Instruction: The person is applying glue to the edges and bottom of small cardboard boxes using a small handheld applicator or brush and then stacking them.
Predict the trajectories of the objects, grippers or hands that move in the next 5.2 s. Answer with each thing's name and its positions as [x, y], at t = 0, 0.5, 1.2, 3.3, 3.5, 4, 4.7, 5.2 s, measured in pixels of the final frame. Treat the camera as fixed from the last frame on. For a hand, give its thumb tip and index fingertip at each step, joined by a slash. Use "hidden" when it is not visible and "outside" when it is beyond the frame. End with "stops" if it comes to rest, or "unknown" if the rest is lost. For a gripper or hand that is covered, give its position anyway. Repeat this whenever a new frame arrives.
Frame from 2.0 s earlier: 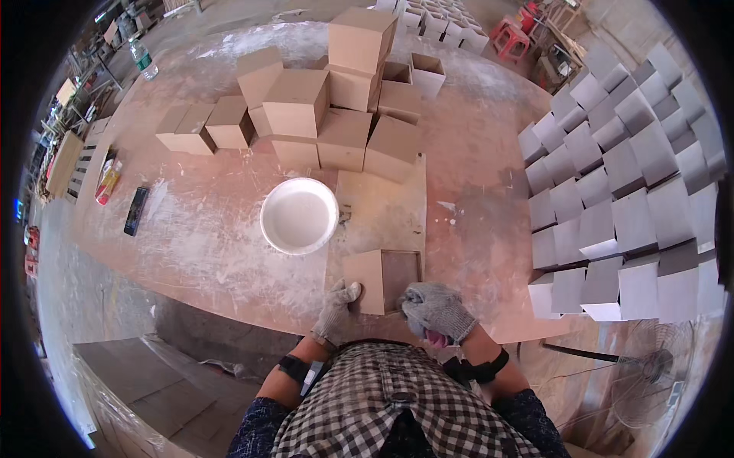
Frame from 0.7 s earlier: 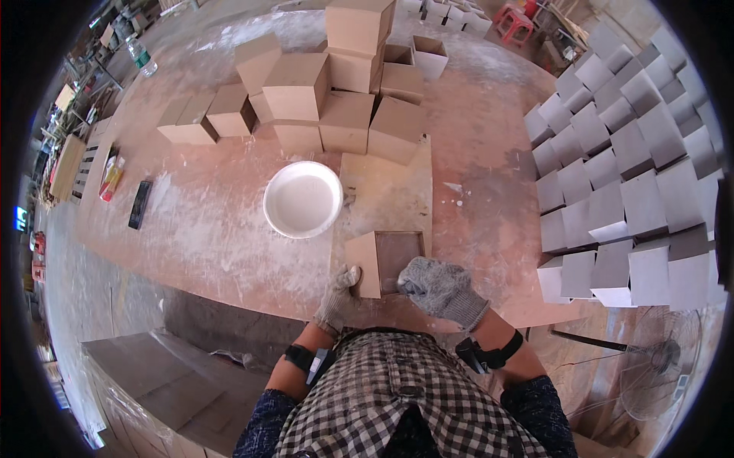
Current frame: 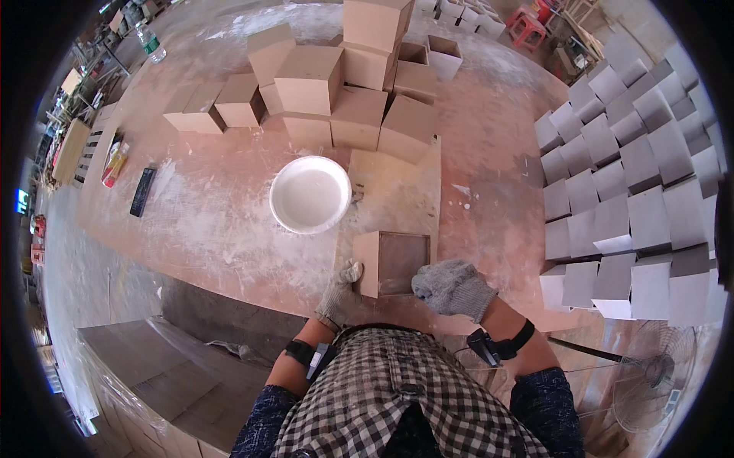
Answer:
small flat applicator blade: [417, 292] [427, 256] [400, 267] [432, 237] [420, 229] [431, 233] [386, 297] [382, 269]
right hand: [428, 293]/[426, 289] [425, 265]/[429, 262] [400, 271]/[406, 260] [436, 232]/[442, 232] [418, 228]/[426, 225] [431, 226]/[437, 227] [392, 294]/[393, 289] [382, 273]/[388, 268]

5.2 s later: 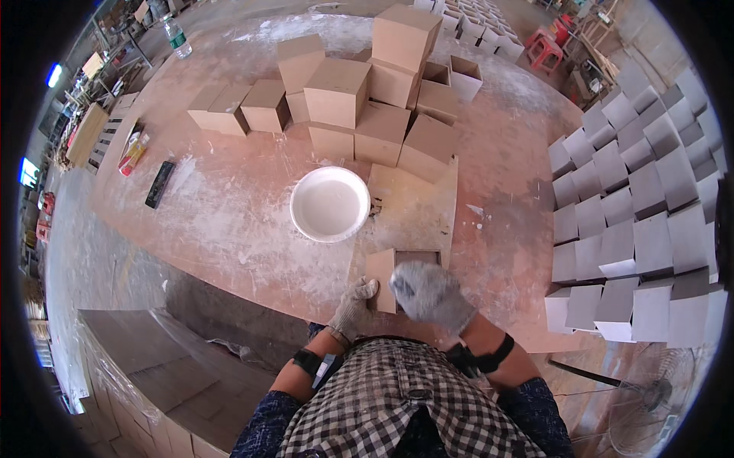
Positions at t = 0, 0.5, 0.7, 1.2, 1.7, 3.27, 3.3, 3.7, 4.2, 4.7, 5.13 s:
small brown open-top box: [396, 276] [403, 279] [403, 280] [402, 281] [401, 282] [393, 282] [391, 281] [408, 280] [409, 276] [403, 261] [419, 268]
small flat applicator blade: [396, 282] [410, 303] [403, 311] [443, 260] hidden [441, 296] [440, 289] hidden hidden hidden hidden
left hand: [374, 282]/[383, 275] [375, 282]/[384, 274] [374, 284]/[385, 275] [368, 281]/[379, 273] [369, 283]/[381, 273] [358, 283]/[368, 276] [355, 283]/[366, 277] [379, 279]/[388, 276] [383, 276]/[397, 272] [385, 257]/[394, 248] [401, 268]/[400, 251]
right hand: [396, 285]/[402, 281] [419, 312]/[418, 300] [412, 323]/[409, 312] [452, 259]/[454, 252] [447, 313]/[450, 311] [447, 293]/[452, 296] [448, 285]/[454, 290] [446, 253]/[452, 256] [455, 315]/[456, 309] [473, 295]/[470, 296] [477, 298]/[475, 298]

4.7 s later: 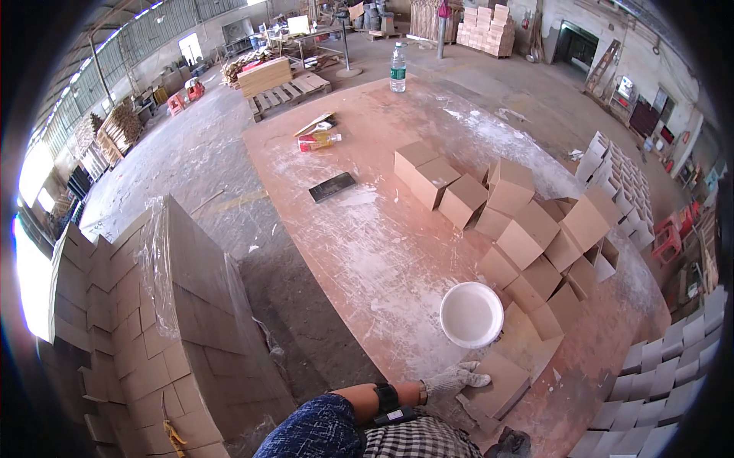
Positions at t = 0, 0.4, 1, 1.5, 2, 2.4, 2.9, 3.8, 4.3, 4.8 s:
small flat applicator blade: hidden hidden hidden hidden [518, 392] [535, 373] [517, 395] [518, 427] [492, 415] [482, 416]
left hand: [488, 376]/[494, 373] [491, 390]/[490, 376] [488, 409]/[492, 406] [472, 403]/[479, 401] [473, 407]/[475, 398] [473, 406]/[475, 398] [469, 404]/[475, 397] [481, 417]/[492, 402] [472, 397]/[481, 394] [472, 401]/[483, 396]
right hand: [509, 436]/[506, 436] [508, 440]/[506, 439] [509, 444]/[499, 443] [535, 402]/[536, 405] [522, 392]/[523, 395] [536, 374]/[539, 378] [520, 395]/[522, 399] [524, 424]/[526, 427] [497, 416]/[502, 416] [484, 416]/[490, 419]

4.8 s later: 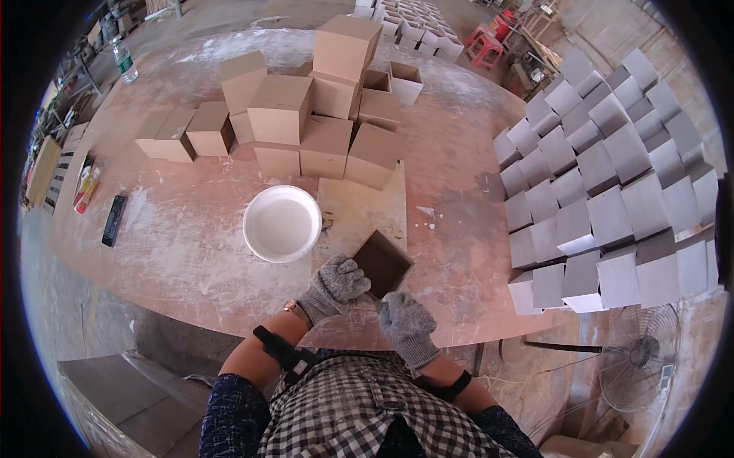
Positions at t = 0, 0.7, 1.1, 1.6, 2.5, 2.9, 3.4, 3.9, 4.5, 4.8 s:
small flat applicator blade: [381, 305] [383, 299] [382, 304] [422, 298] [417, 277] [403, 285] [379, 310] [422, 296] [360, 299] [411, 269]
left hand: [360, 297]/[363, 286] [362, 298]/[361, 289] [363, 295]/[361, 289] [398, 314]/[404, 290] [362, 289]/[364, 285] [361, 290]/[362, 285] [362, 293]/[365, 285] [387, 310]/[391, 283] [356, 289]/[366, 272] [356, 289]/[366, 272]
right hand: [383, 303]/[392, 301] [391, 295]/[393, 295] [386, 307]/[390, 305] [426, 296]/[430, 298] [416, 275]/[425, 276] [404, 286]/[412, 285] [378, 318]/[382, 315] [426, 295]/[431, 295] [364, 298]/[373, 295] [405, 274]/[413, 272]

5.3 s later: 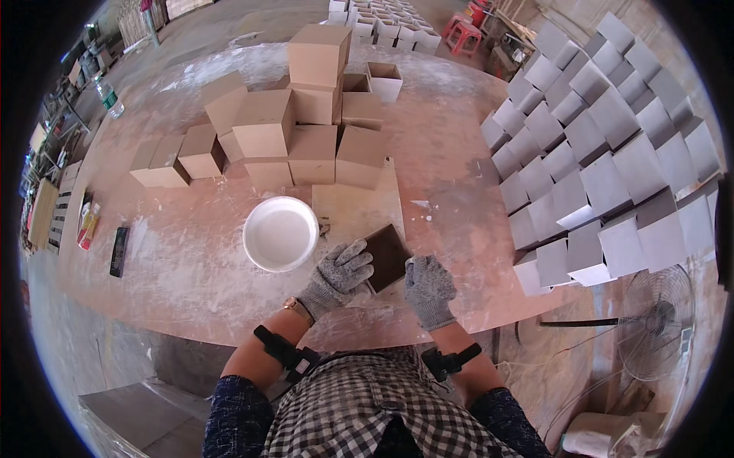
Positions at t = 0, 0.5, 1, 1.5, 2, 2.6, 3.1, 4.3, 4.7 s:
small brown open-top box: [382, 258] [384, 260] [381, 256] [391, 253] [393, 253] [400, 248] [385, 259] [381, 280] [380, 277]
small flat applicator blade: [409, 266] [431, 262] hidden hidden hidden hidden hidden hidden hidden
left hand: [361, 289]/[369, 271] [360, 290]/[367, 273] [358, 282]/[368, 269] [376, 282]/[381, 265] [378, 286]/[382, 264] [387, 280]/[385, 276] [384, 291]/[385, 273] [380, 300]/[382, 289] [384, 296]/[384, 285]
right hand: [406, 271]/[412, 270] [430, 261]/[437, 264] [431, 280]/[428, 282] [431, 275]/[422, 284] [425, 275]/[417, 281] [429, 277]/[421, 277] [449, 268]/[440, 270] [450, 259]/[439, 265] [447, 252]/[436, 261]

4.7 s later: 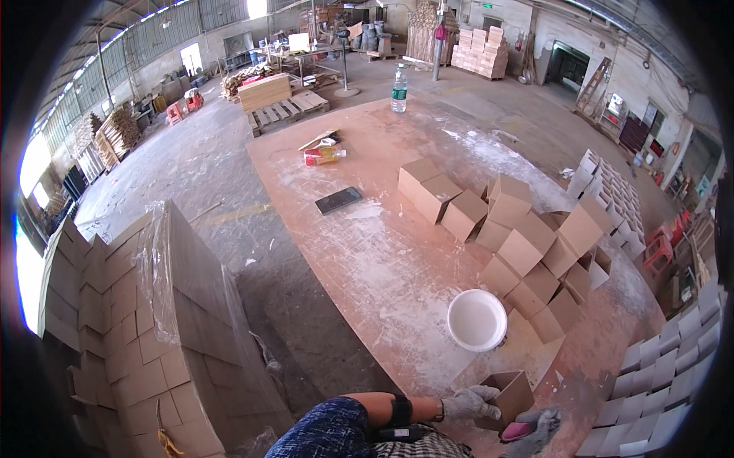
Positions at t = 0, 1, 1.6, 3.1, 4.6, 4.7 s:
small brown open-top box: [506, 400] [500, 396] [450, 385] [401, 382] [517, 392] [519, 392]
small flat applicator blade: hidden hidden [508, 393] [487, 325] [535, 407] [533, 408]
left hand: [496, 413]/[501, 407] [485, 410]/[491, 407] [430, 402]/[430, 391] [389, 408]/[388, 399] [497, 408]/[501, 402] [497, 409]/[503, 402]
right hand: [560, 414]/[549, 415] [536, 426]/[534, 418] [520, 398]/[514, 389] [485, 330]/[485, 327] [537, 414]/[541, 410] [534, 416]/[537, 411]

